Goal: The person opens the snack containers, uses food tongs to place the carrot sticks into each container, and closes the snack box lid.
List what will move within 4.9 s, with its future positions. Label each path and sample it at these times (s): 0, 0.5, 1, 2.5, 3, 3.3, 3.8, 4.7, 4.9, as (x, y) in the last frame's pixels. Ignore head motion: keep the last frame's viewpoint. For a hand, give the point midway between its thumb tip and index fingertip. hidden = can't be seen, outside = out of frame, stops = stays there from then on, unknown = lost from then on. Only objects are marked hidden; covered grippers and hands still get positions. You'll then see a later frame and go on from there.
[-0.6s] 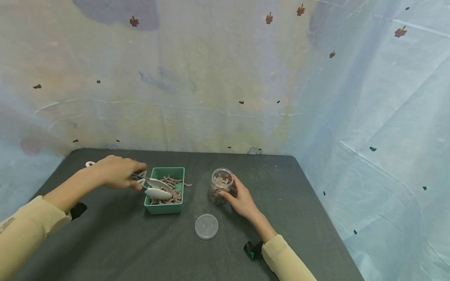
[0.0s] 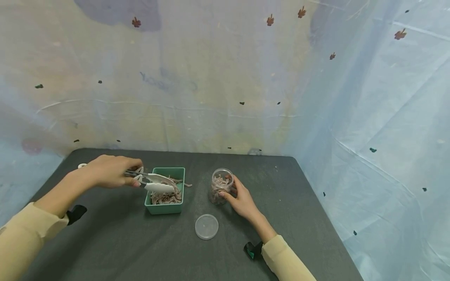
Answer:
metal tongs with white tips: (131, 175) (131, 172) (143, 166) (193, 164) (192, 165) (185, 162) (158, 154) (105, 175) (105, 180)
small bunch of brownish carrot sticks: (174, 187) (176, 180) (188, 174) (229, 180) (229, 180) hidden hidden hidden hidden
left hand: (139, 179) (138, 175) (150, 168) (196, 165) (196, 165) (190, 160) (163, 149) (107, 170) (104, 175)

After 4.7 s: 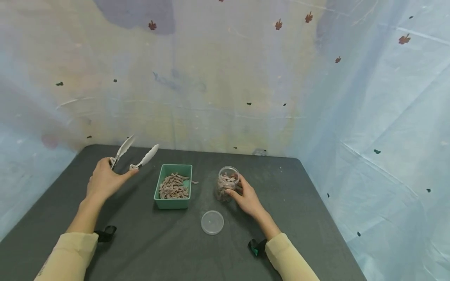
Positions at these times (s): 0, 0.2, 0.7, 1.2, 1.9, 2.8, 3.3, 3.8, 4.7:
metal tongs with white tips: (118, 169) (117, 174) (114, 178) (114, 182) stops
round clear plastic lid: (212, 222) (212, 222) (212, 222) (212, 222) (212, 222) (212, 222) (212, 222) (212, 222) (213, 207)
left hand: (119, 164) (115, 169) (113, 174) (111, 179) (124, 160) (209, 186) (213, 216) (211, 227) (212, 214)

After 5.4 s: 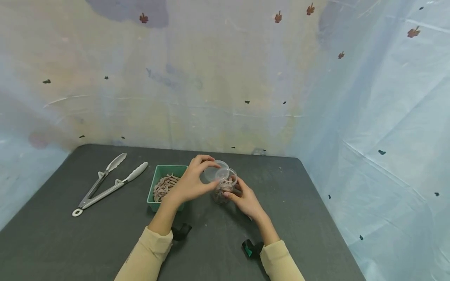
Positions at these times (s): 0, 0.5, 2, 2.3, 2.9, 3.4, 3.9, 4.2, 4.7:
round clear plastic lid: (217, 172) (224, 174) stops

